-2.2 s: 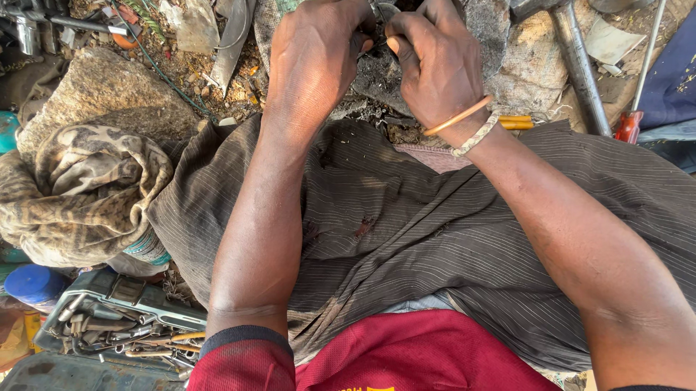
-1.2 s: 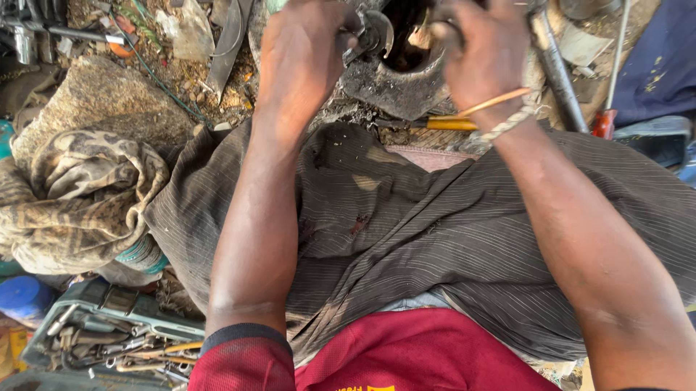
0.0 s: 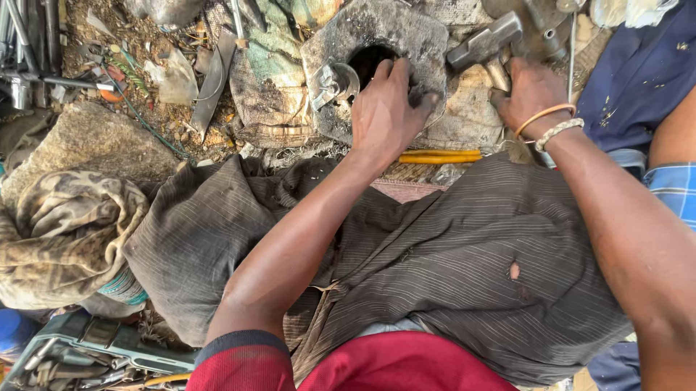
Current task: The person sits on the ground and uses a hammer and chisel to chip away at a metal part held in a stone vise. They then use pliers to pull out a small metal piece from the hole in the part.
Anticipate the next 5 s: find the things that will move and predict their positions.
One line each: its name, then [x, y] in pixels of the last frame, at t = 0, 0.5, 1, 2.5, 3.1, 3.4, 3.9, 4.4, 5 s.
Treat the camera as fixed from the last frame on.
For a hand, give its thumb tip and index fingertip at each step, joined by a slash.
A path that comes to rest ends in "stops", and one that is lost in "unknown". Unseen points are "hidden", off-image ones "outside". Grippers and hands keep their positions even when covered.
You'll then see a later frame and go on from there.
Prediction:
steel hammer with metal handle: [497, 72] [520, 76] [443, 100] [522, 81] [508, 79] [509, 81] [479, 83] [465, 94] [471, 92]
left hand: [429, 97]/[405, 77] [407, 96]/[400, 91] [403, 93]/[400, 92] [304, 140]/[302, 137] [311, 141]/[309, 133] [389, 111]/[403, 87] [403, 84]/[400, 85] stops
right hand: [493, 93]/[518, 81] [504, 98]/[527, 95] [450, 110]/[481, 93] [507, 78]/[532, 76] [481, 85]/[523, 74] [484, 88]/[525, 85] [465, 100]/[500, 88] [467, 106]/[474, 89] [467, 115]/[484, 96]

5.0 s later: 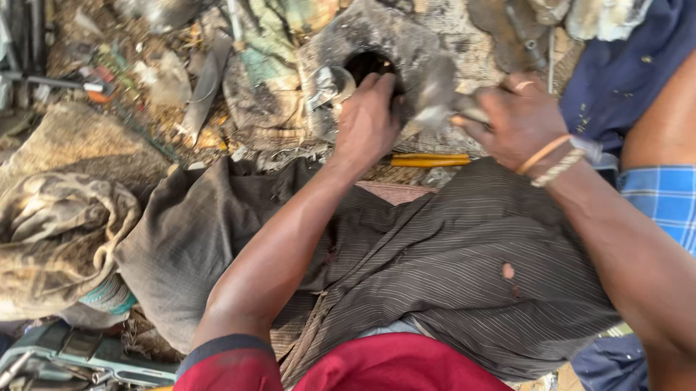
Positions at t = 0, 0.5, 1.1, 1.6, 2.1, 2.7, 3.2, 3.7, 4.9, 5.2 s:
steel hammer with metal handle: [468, 106] [464, 105] [448, 104] [458, 108] [471, 107] [449, 99] [476, 73] [470, 79] stops
small thin metal pin: hidden hidden hidden hidden hidden hidden hidden [417, 80] [343, 92] [344, 92]
left hand: [399, 94]/[396, 93] [398, 91]/[395, 92] [395, 96]/[395, 91] [398, 94]/[395, 95] [394, 104]/[394, 93] [399, 96]/[394, 94] [396, 93]/[394, 94] [420, 91]/[419, 70] [325, 83]/[321, 65] [321, 82]/[323, 68]
right hand: [459, 126]/[474, 108] [456, 113]/[480, 97] [446, 113]/[474, 95] [459, 115]/[483, 97] [464, 112]/[486, 84] [450, 108]/[475, 88] [469, 83]/[490, 76] [427, 84]/[425, 67] [346, 98]/[349, 86] [349, 94]/[352, 85]

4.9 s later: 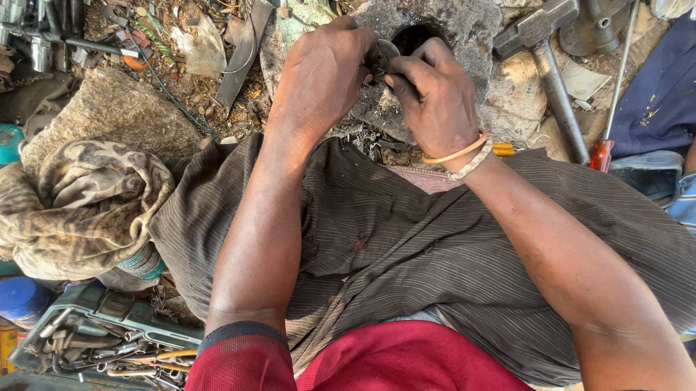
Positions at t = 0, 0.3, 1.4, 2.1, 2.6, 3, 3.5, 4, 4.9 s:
steel hammer with metal handle: [551, 78] [551, 78] [551, 78] [551, 78] [551, 78] [563, 76] [591, 99] [509, 103] [499, 108]
small thin metal pin: [384, 74] [385, 74] hidden hidden hidden hidden hidden hidden [452, 74]
left hand: [365, 63]/[363, 43] [361, 61]/[364, 46] [357, 65]/[360, 48] [419, 39]/[426, 14] [467, 81]/[463, 75] [446, 83]/[445, 80] [431, 89]/[441, 79] [425, 90]/[432, 62] [428, 91]/[434, 66]
right hand: [387, 80]/[390, 67] [390, 76]/[394, 66] [394, 88]/[386, 72] [493, 63]/[499, 49] [499, 94]/[515, 64] [537, 94]/[566, 75] [548, 109]/[584, 112] [507, 113]/[543, 115] [497, 114]/[534, 108]

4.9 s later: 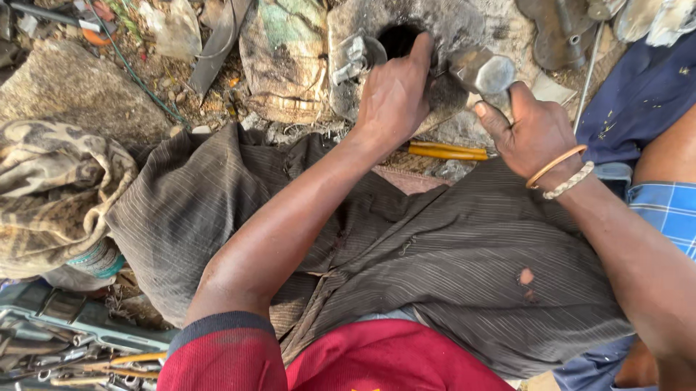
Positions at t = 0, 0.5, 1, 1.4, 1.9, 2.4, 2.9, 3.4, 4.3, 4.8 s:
steel hammer with metal handle: [497, 96] [497, 91] [497, 92] [498, 87] [502, 84] [518, 88] [536, 91] [512, 92] [524, 72] [528, 98]
small thin metal pin: [434, 72] [431, 75] [434, 69] [436, 69] hidden hidden hidden hidden [470, 80] [499, 86]
left hand: [410, 88]/[417, 62] [407, 85]/[415, 37] [409, 83]/[415, 33] [409, 83]/[412, 26] [407, 81]/[410, 25] [414, 85]/[416, 29] [408, 81]/[411, 42] [418, 88]/[416, 52] [466, 95]/[468, 64] [495, 97]/[483, 58]
right hand: [475, 113]/[509, 110] [478, 108]/[507, 100] [484, 111]/[514, 110] [484, 105]/[512, 98] [482, 100]/[512, 96] [492, 96]/[520, 87] [493, 109]/[526, 111] [494, 108]/[530, 119] [509, 77]/[532, 87] [507, 105]/[508, 84]

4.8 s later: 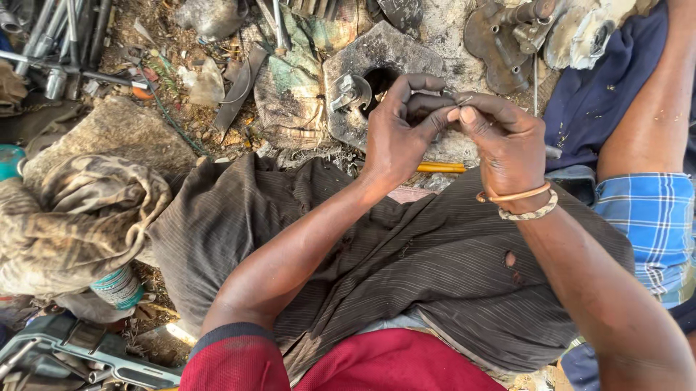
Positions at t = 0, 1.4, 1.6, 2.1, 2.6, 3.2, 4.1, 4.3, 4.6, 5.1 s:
steel hammer with metal handle: [522, 141] [522, 141] [522, 141] [522, 141] [522, 141] [522, 141] [522, 141] [522, 141] [471, 118] [498, 100]
round metal part with bracket: [350, 92] [354, 83] [354, 81] [354, 81] [355, 74] [351, 79] [343, 88] stops
small thin metal pin: [458, 103] [360, 94] [360, 92] [359, 91] [355, 86] [353, 87] [419, 76] hidden hidden hidden
left hand: [455, 111]/[442, 84] [332, 80]/[344, 71] [330, 83]/[341, 73] [340, 86]/[342, 77] [348, 87]/[345, 74] [345, 94]/[339, 71] [412, 76]/[408, 77] [398, 102]/[403, 98] [399, 113]/[401, 104] [397, 109]/[398, 104]
right hand: [465, 116]/[464, 102] [365, 99]/[371, 92] [365, 97]/[370, 89] [367, 96]/[368, 86] [360, 93]/[365, 87] [358, 94]/[362, 81] [432, 94]/[436, 78] [462, 120]/[477, 102] [451, 139]/[465, 129] [477, 128]/[494, 122]

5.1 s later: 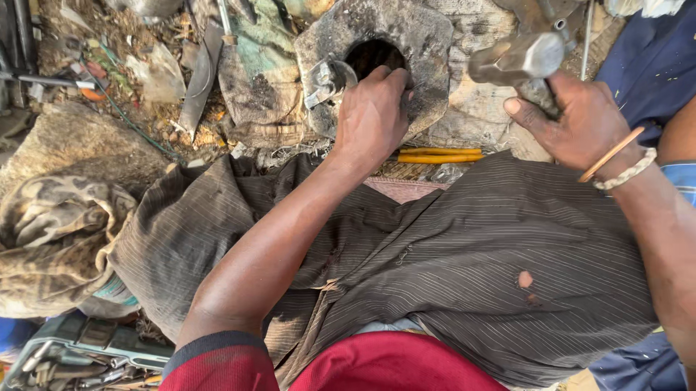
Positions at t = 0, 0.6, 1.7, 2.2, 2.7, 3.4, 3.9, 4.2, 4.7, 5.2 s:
steel hammer with metal handle: [536, 89] [460, 106] [476, 99] [476, 104] [499, 84] [503, 95] [507, 104] stops
round metal part with bracket: [328, 83] [328, 83] [328, 83] [328, 83] [328, 83] [328, 83] [340, 72] [344, 71] [343, 67] [347, 63]
small thin metal pin: hidden hidden hidden hidden hidden [437, 80] [349, 88] [351, 87] [349, 83] [349, 78]
left hand: [402, 94]/[404, 87] [391, 95]/[398, 87] [391, 99]/[398, 90] [394, 100]/[399, 90] [390, 99]/[398, 91] [431, 96]/[435, 80] [317, 75]/[319, 63] [321, 78]/[323, 64] [322, 77]/[327, 59] [319, 70]/[328, 68]
right hand: [508, 111]/[532, 98] [453, 120]/[488, 103] [463, 116]/[497, 103] [462, 116]/[497, 104] [481, 100]/[512, 92] [443, 79]/[440, 65] [357, 100]/[364, 85] [357, 95]/[365, 83] [356, 91]/[358, 80] [368, 83]/[360, 69]

